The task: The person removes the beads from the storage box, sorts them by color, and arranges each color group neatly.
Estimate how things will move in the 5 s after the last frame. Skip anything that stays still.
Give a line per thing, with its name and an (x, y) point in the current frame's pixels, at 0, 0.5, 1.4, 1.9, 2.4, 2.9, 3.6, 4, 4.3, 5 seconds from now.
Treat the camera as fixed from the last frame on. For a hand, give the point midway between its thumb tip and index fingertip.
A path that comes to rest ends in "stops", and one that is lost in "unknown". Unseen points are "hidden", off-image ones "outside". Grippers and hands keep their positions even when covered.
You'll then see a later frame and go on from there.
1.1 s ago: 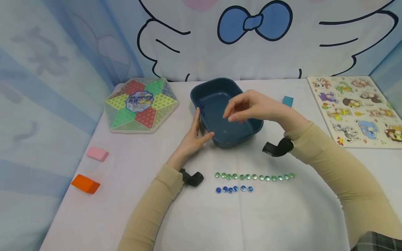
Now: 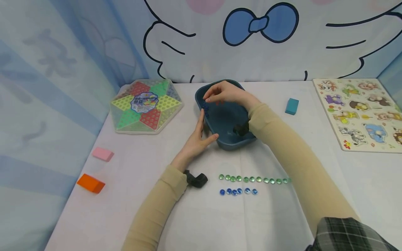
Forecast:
blue glass bead: hidden hidden hidden (209, 114) (219, 100) (241, 111) (261, 170) (262, 187) (263, 189) (261, 190)
right hand: (207, 101) (207, 112) (209, 117) (210, 115) (220, 101) (244, 113) (263, 171) (264, 189) (262, 191) (262, 191)

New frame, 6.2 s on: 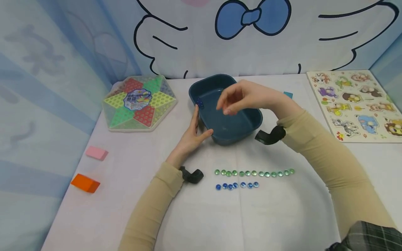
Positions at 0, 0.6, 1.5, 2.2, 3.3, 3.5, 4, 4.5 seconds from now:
blue glass bead: hidden hidden hidden hidden hidden (203, 101) (211, 93) (244, 141)
right hand: (223, 112) (206, 87) (204, 104) (204, 107) (203, 108) (205, 102) (214, 95) (246, 142)

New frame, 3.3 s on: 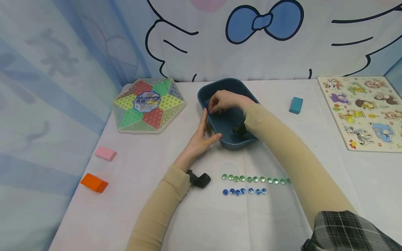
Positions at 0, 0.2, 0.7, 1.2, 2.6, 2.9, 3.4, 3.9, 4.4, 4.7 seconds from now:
blue glass bead: hidden (212, 104) (221, 97) (253, 146) (272, 188) stops
right hand: (212, 111) (214, 105) (224, 98) (256, 147) (272, 188) stops

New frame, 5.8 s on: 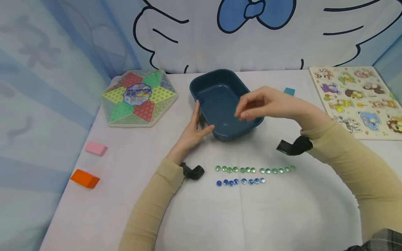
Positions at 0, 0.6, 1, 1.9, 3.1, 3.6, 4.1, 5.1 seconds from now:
blue glass bead: hidden hidden hidden hidden (212, 82) (251, 133) (278, 170) (272, 179)
right hand: (240, 117) (206, 85) (200, 92) (203, 101) (215, 84) (253, 135) (279, 171) (271, 181)

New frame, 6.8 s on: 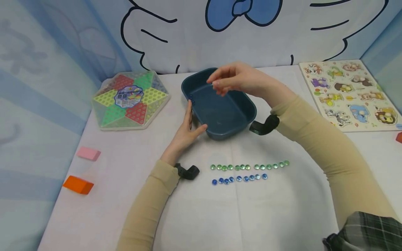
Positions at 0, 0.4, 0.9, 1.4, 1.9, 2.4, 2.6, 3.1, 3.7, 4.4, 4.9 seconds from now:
blue glass bead: hidden hidden hidden hidden (195, 104) (202, 97) (210, 104) (254, 149) (270, 174) (269, 176) (268, 177)
right hand: (213, 86) (197, 80) (196, 100) (194, 103) (197, 104) (204, 99) (212, 106) (256, 149) (270, 175) (269, 179) (267, 171)

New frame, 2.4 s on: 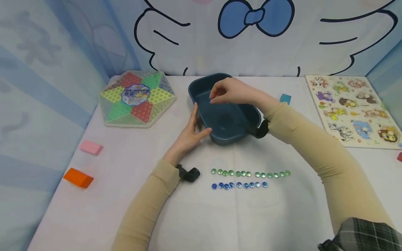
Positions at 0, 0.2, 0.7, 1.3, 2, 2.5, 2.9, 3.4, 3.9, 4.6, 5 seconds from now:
blue glass bead: (210, 100) (218, 108) (259, 155) (274, 182) (271, 184) stops
right hand: (212, 102) (220, 110) (262, 156) (274, 183) (272, 186) (271, 178) (258, 157) (220, 111) (202, 89) (198, 102) (198, 104)

